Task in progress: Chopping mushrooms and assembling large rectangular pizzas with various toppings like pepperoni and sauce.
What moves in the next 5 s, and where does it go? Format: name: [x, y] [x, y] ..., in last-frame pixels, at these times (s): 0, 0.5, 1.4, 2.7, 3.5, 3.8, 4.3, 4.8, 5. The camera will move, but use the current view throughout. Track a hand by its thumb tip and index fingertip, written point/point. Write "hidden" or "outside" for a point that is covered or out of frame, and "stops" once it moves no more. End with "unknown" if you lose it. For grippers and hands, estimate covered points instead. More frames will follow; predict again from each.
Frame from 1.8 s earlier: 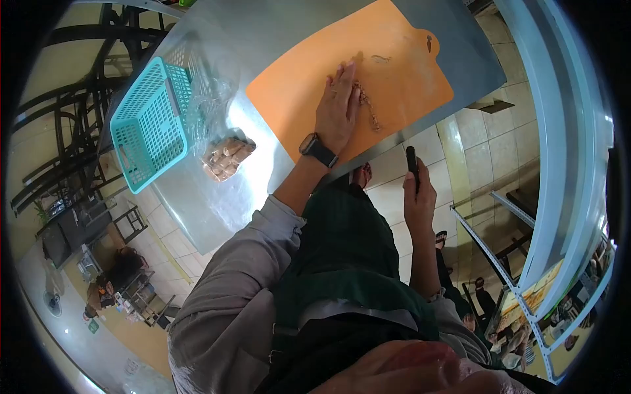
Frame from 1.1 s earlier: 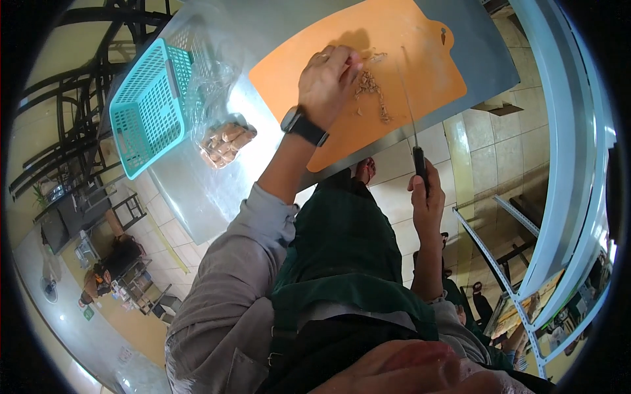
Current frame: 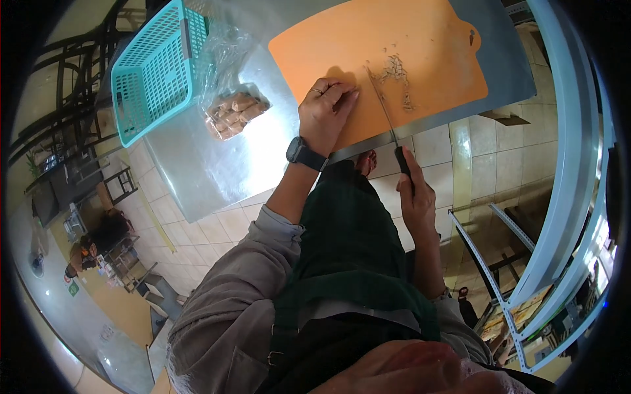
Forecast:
black-handled kitchen knife: [390, 128] [381, 134] [382, 139] [377, 141] [407, 127] [436, 165] [453, 104] [454, 64] [441, 46]
left hand: [354, 94]/[349, 88] [351, 97]/[349, 92] [348, 97]/[344, 95] [345, 100]/[340, 98] [352, 95]/[347, 93] [377, 72]/[377, 66] [370, 69]/[372, 49] [255, 102]/[193, 109] [258, 107]/[203, 104]
right hand: [406, 177]/[407, 149] [394, 179]/[392, 152] [395, 186]/[397, 159] [395, 186]/[395, 160] [419, 176]/[421, 149] [448, 196]/[453, 175] [479, 131]/[478, 115] [468, 109]/[476, 92] [457, 80]/[459, 59]

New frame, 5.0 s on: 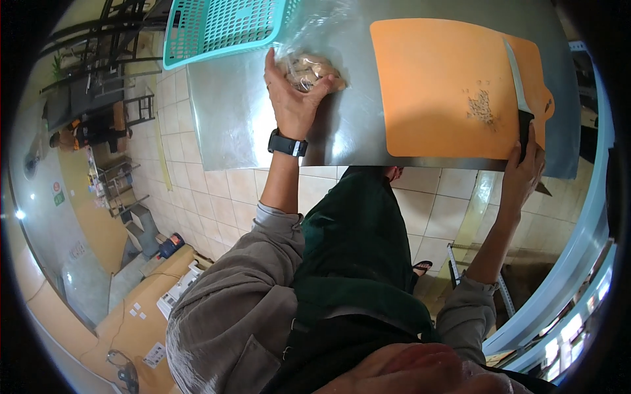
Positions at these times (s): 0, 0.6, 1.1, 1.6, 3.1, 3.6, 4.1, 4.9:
black-handled kitchen knife: [523, 103] [520, 104] [520, 104] [520, 104] [529, 107] [449, 148] [446, 134] [444, 154]
clear plastic bag of sausages: [309, 65] [330, 69] [328, 67] [355, 63] [357, 45] stops
pale sausage piece: hidden hidden hidden [358, 74] [432, 98] [438, 110] stops
left hand: [334, 81]/[272, 53] [331, 96]/[311, 54] [330, 89]/[316, 69] [336, 74]/[328, 52] [437, 108]/[430, 93] [436, 109]/[429, 97] [436, 110]/[431, 96] [435, 104]/[430, 98]
right hand: [522, 139]/[532, 122] [357, 56]/[358, 54] [339, 66]/[347, 49] [377, 71]/[377, 71] [523, 144]/[535, 124] [445, 199]/[455, 170] [437, 192]/[448, 161] [434, 206]/[449, 178]

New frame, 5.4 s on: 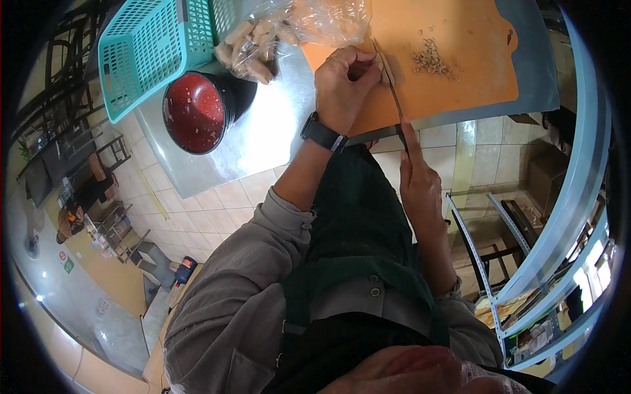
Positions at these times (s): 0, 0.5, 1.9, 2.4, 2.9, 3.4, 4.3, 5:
black-handled kitchen knife: [396, 103] [403, 122] [397, 124] [407, 130] [407, 119] [393, 119] [390, 114] [390, 125]
pale sausage piece: [383, 71] [385, 69] [388, 74] [395, 73] [404, 68] stops
left hand: [378, 68]/[372, 63] [379, 67]/[373, 62] [378, 69]/[371, 63] [383, 74]/[373, 66] [375, 73]/[364, 69] [374, 82]/[370, 79] [371, 81]/[370, 75] [368, 78]/[367, 75]
right hand: [403, 156]/[408, 123] [410, 184]/[418, 154] [401, 178]/[408, 147] [411, 179]/[418, 149] [409, 170]/[417, 139] [396, 170]/[405, 138] [393, 163]/[400, 133] [392, 172]/[402, 140]

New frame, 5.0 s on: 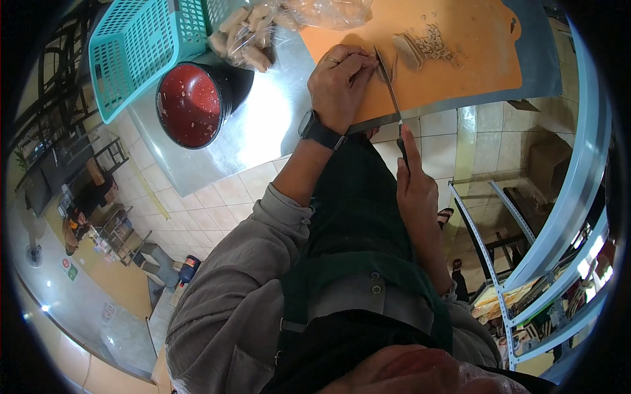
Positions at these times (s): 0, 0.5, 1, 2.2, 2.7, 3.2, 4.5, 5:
black-handled kitchen knife: [396, 110] [403, 114] [438, 116] [400, 114] [398, 114] stops
pale sausage piece: [408, 52] [408, 52] [412, 55] [365, 67] [369, 71] [376, 71] stops
left hand: [370, 64]/[369, 60] [372, 64]/[363, 60] [403, 58]/[412, 40] [369, 80]/[358, 58] [369, 73]/[360, 57] [369, 73]/[361, 61] [359, 69]/[355, 61] [362, 70]/[358, 62]
right hand: [398, 160]/[408, 127] [404, 168]/[414, 137] [428, 172]/[441, 143] [408, 163]/[413, 132] [407, 165]/[411, 133] [401, 159]/[404, 128] [403, 164]/[408, 131] [402, 166]/[405, 134]

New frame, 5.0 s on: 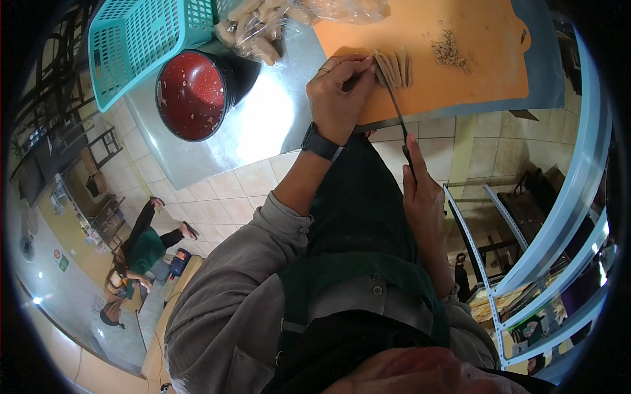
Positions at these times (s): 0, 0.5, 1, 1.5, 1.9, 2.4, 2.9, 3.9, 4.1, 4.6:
black-handled kitchen knife: [400, 117] [396, 112] [404, 123] [443, 128] [445, 127] [442, 125] [435, 124] [436, 125] [432, 122] [431, 112]
pale sausage piece: [389, 70] [388, 70] [391, 71] [394, 67] [405, 59] [392, 56] [384, 67] [401, 71] stops
left hand: [372, 70]/[369, 61] [372, 70]/[368, 62] [370, 68]/[367, 59] [403, 70]/[389, 54] [403, 66]/[395, 58] [384, 56]/[382, 34] [380, 66]/[372, 59] [401, 80]/[406, 55] [397, 86]/[401, 65] [397, 77]/[398, 64]
right hand: [405, 168]/[411, 137] [402, 160]/[403, 128] [410, 176]/[417, 147] [433, 178]/[447, 153] [433, 178]/[446, 152] [431, 175]/[444, 149] [427, 175]/[439, 149] [429, 176]/[440, 149] [431, 171]/[441, 144] [439, 157]/[443, 129]

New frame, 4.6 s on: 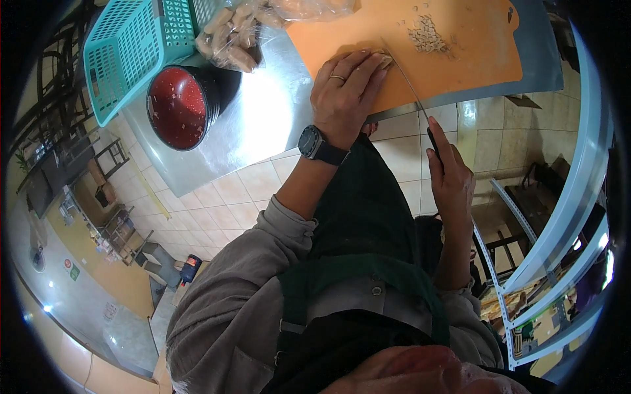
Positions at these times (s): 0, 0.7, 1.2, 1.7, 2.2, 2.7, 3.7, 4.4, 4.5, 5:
black-handled kitchen knife: [420, 104] [414, 106] [411, 107] [408, 105] [400, 91] [408, 102] [403, 103] [398, 97] [399, 94] [391, 91]
right hand: [432, 152]/[433, 121] [424, 153]/[422, 120] [416, 154]/[416, 119] [417, 154]/[417, 121] [409, 143]/[410, 107] [416, 150]/[417, 118] [409, 152]/[413, 118] [406, 145]/[407, 112] [408, 143]/[410, 109] [403, 146]/[402, 113]

